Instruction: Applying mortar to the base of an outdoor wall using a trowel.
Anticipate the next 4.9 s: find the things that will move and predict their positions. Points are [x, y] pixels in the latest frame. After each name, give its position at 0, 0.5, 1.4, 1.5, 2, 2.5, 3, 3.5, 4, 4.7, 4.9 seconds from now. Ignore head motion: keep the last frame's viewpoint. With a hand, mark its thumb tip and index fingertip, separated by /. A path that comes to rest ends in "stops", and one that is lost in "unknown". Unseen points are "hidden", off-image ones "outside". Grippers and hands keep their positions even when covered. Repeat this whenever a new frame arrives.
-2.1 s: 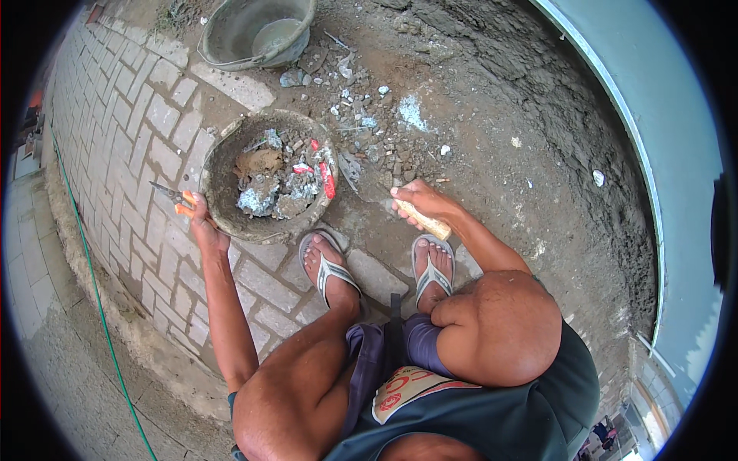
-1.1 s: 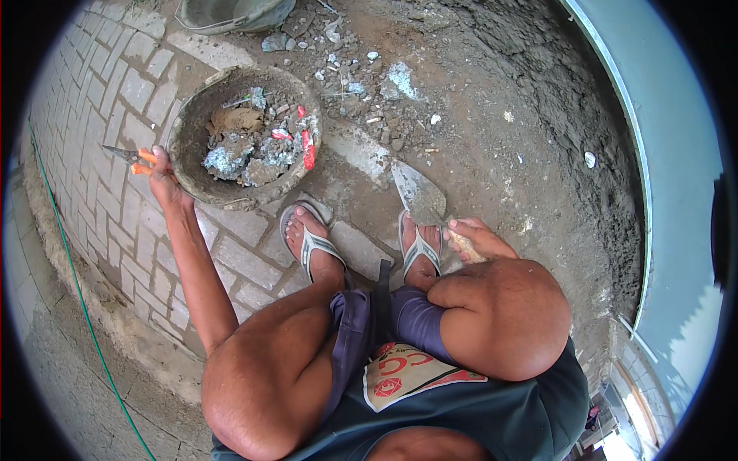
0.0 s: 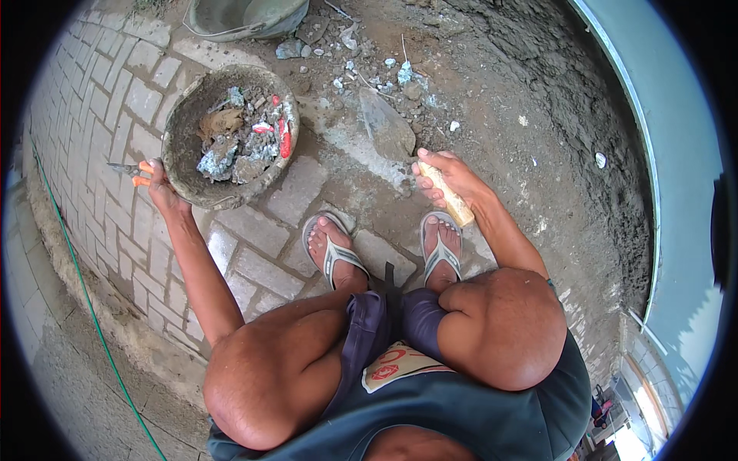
wooden-handled trowel: [409, 154] [409, 183] [341, 142] [326, 139] [359, 87] [285, 159] [345, 104] [345, 125] [278, 21] [309, 116] [267, 198]
orange-handled pliers: [135, 172] [136, 170] [141, 200] [144, 201] [148, 208] [150, 279] [150, 282] [127, 262] [123, 252] [123, 258] [117, 258]
mortar-crusted bucket of rubble: [231, 136] [231, 136] [221, 144] [220, 146] [215, 154] [173, 216] [176, 224] [171, 210] [168, 207] [172, 209] [171, 202]
empty blue-grey bucket: [247, 15] [247, 15] [247, 15] [247, 15] [247, 15] [247, 15] [247, 15] [247, 15] outside outside outside
black cloth scrap: hidden hidden hidden [263, 79] [263, 79] [263, 79] [309, 28] [336, 40] stops
left hand: [154, 158]/[162, 156] [155, 159]/[164, 154] [160, 184]/[167, 170] [160, 187]/[166, 173] [162, 197]/[166, 186] [156, 259]/[156, 248] [158, 269]/[154, 261] [141, 249]/[141, 237] [139, 238]/[136, 229] [142, 243]/[139, 235] [136, 242]/[132, 233]
right hand: [422, 152]/[419, 172] [417, 172]/[415, 191] [344, 127]/[348, 147] [325, 130]/[332, 149] [366, 81]/[359, 99] [285, 149]/[294, 168] [351, 95]/[347, 118] [345, 115]/[362, 135] [278, 14]/[274, 31] [310, 117]/[314, 137] [265, 198]/[285, 209]

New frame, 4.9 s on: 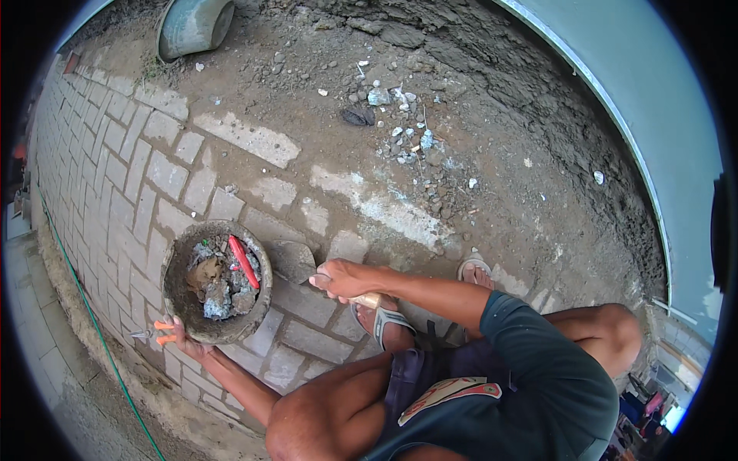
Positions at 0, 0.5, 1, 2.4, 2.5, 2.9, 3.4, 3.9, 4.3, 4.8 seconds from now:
wooden-handled trowel: [316, 273] [370, 228] [515, 253] [414, 118] [379, 123] [546, 165] [461, 181] [460, 133] [448, 70] [547, 232]
orange-handled pliers: [156, 333] [133, 211] [189, 157] [205, 162] [206, 163] [195, 163] [135, 274] [153, 230] [204, 94] [201, 44]
mortar-crusted bucket of rubble: [217, 281] [258, 177] [287, 126] [304, 121] [279, 133] [292, 126] [265, 89] stops
left hand: [176, 318]/[170, 308] [173, 207]/[159, 190] [214, 146]/[221, 138] [236, 137]/[241, 127] [227, 147]/[226, 138] [223, 147]/[221, 142] [157, 262]/[154, 263] [177, 225]/[175, 226] [221, 96]/[226, 100] [220, 43]/[219, 47]
right hand: [315, 273]/[333, 282] [364, 233]/[373, 249] [510, 253]/[498, 260] [411, 136]/[420, 153] [390, 145]/[407, 154] [544, 183]/[558, 195] [468, 189]/[464, 209] [459, 133]/[462, 151] [454, 86]/[467, 95] [541, 242]/[549, 251]

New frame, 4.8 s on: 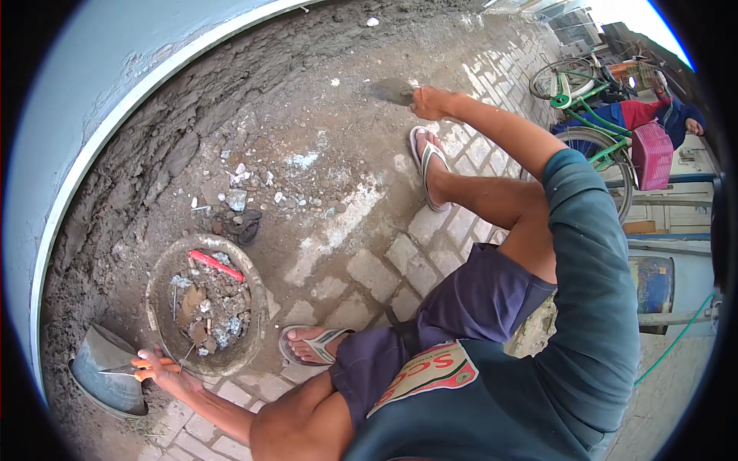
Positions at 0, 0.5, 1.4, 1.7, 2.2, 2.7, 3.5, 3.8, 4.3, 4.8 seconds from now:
wooden-handled trowel: [406, 95] [356, 182] [298, 223] [377, 185] [326, 175] [274, 208] [303, 154] [271, 197] [283, 167] [285, 188]
orange-handled pliers: [136, 369] [143, 384] [145, 383] [146, 379] [172, 401] [172, 402] [162, 401] stops
left hand: [142, 349]/[140, 349] [142, 360]/[147, 361] [144, 359]/[153, 356] [144, 359]/[153, 354] [164, 377]/[173, 364] [162, 379]/[174, 370] [159, 382]/[171, 377] [158, 381]/[170, 376] [157, 378]/[169, 372] [155, 379]/[161, 374]
right hand: [413, 104]/[421, 99] [364, 192]/[373, 197] [298, 249]/[311, 253] [354, 194]/[363, 202] [320, 179]/[322, 192] [272, 210]/[282, 226] [302, 165]/[313, 168] [275, 210]/[293, 213] [292, 194]/[300, 188] [301, 197]/[310, 192]

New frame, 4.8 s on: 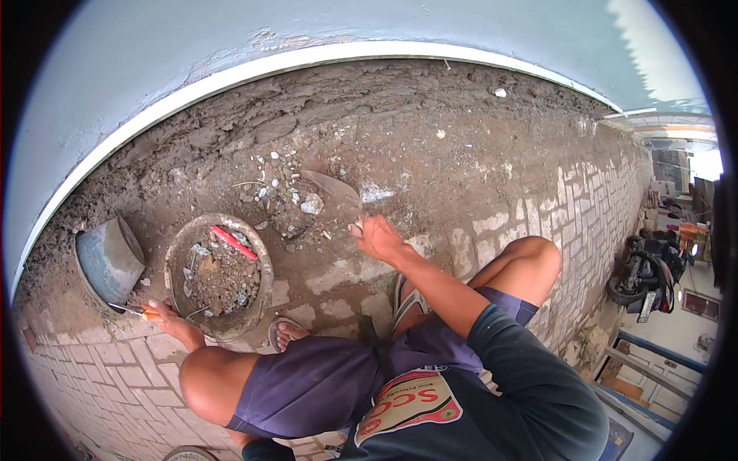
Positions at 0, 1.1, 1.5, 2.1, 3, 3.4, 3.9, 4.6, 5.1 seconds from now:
wooden-handled trowel: [349, 207] [336, 182] [371, 204] [303, 201] [314, 247] [302, 202] [298, 181] [329, 182] [315, 171]
black cloth scrap: [291, 225] [291, 225] [291, 225] [291, 225] [291, 225] [278, 202] [243, 277] stops
white and grey tile shard: hidden hidden hidden hidden [274, 195] [274, 195] [274, 195] [286, 158] [272, 144]
right hand: [359, 224]/[369, 223] [356, 193]/[358, 183] [372, 203]/[380, 217] [304, 207]/[319, 221] [310, 242]/[324, 248] [297, 202]/[312, 210] [320, 205]/[336, 195] [328, 177]/[341, 183] [318, 171]/[332, 179]

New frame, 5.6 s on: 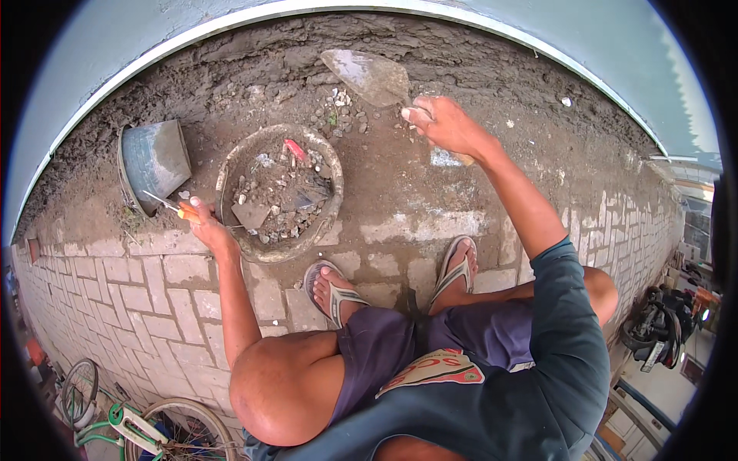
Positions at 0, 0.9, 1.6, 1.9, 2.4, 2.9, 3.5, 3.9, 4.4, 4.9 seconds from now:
wooden-handled trowel: [394, 95] [355, 194] [323, 204] [387, 108] [391, 150] [442, 166] [509, 203] [538, 177] [452, 186] [407, 188]
orange-handled pliers: [180, 211] [167, 280] [146, 302] [146, 302] [148, 302] [153, 297] [151, 299] [154, 294] [149, 304] [153, 302]
mortar-crusted bucket of rubble: [280, 192] [247, 211] [190, 229] stops
black cloth scrap: [310, 190] [277, 197] [193, 206] [194, 203] [194, 204] [195, 206] [195, 208] [194, 208] [193, 208] [195, 199]
white and grey tile shard: [250, 214] [228, 236] [181, 255] [181, 252] [181, 251] [182, 250] [179, 251] [177, 254] [180, 256] [183, 253]
left hand: [191, 196]/[204, 198] [176, 255]/[179, 257] [143, 281]/[149, 282] [145, 283]/[155, 281] [146, 280]/[153, 281] [149, 279]/[159, 281] [148, 280]/[160, 278] [154, 282]/[167, 280] [148, 282]/[163, 281] [150, 280]/[160, 282]
right hand: [404, 119]/[418, 121] [357, 193]/[372, 203] [326, 204]/[340, 212] [390, 137]/[393, 123] [401, 175]/[406, 165] [418, 185]/[430, 183] [476, 198]/[482, 204] [522, 168]/[522, 178] [445, 199]/[453, 198] [403, 207]/[415, 199]

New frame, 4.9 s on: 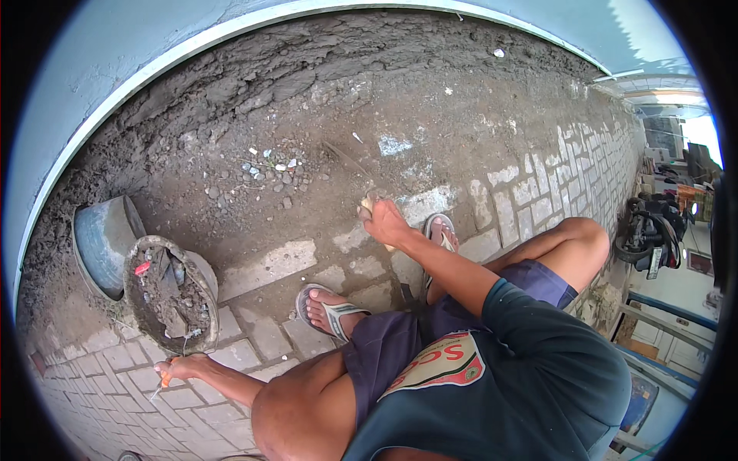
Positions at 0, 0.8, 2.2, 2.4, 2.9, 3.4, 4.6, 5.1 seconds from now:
wooden-handled trowel: [366, 187] [354, 176] [262, 226] [231, 216] [165, 234] [259, 119] [265, 138] [248, 136]
orange-handled pliers: [164, 380] [166, 379] [167, 378] [167, 378] [169, 374] [104, 301] hidden [63, 398]
mortar-crusted bucket of rubble: [171, 295] [175, 291] [179, 292] [179, 289] [181, 285] [185, 279] [120, 362] [80, 350]
black cloth scrap: [165, 269] [171, 265] [175, 257] [173, 255] [174, 250] [175, 245] hidden hidden
left hand: [153, 361]/[163, 359] [156, 363]/[164, 356] [158, 363]/[164, 357] [159, 362]/[167, 354] [160, 362]/[170, 351] [103, 290]/[119, 285] [60, 391]/[69, 402] [62, 380]/[64, 377]
right hand: [367, 206]/[376, 195] [352, 177]/[353, 191] [263, 229]/[271, 242] [227, 217]/[237, 229] [188, 249]/[198, 221] [287, 141]/[317, 116] [281, 144]/[300, 134] [257, 146]/[286, 128]

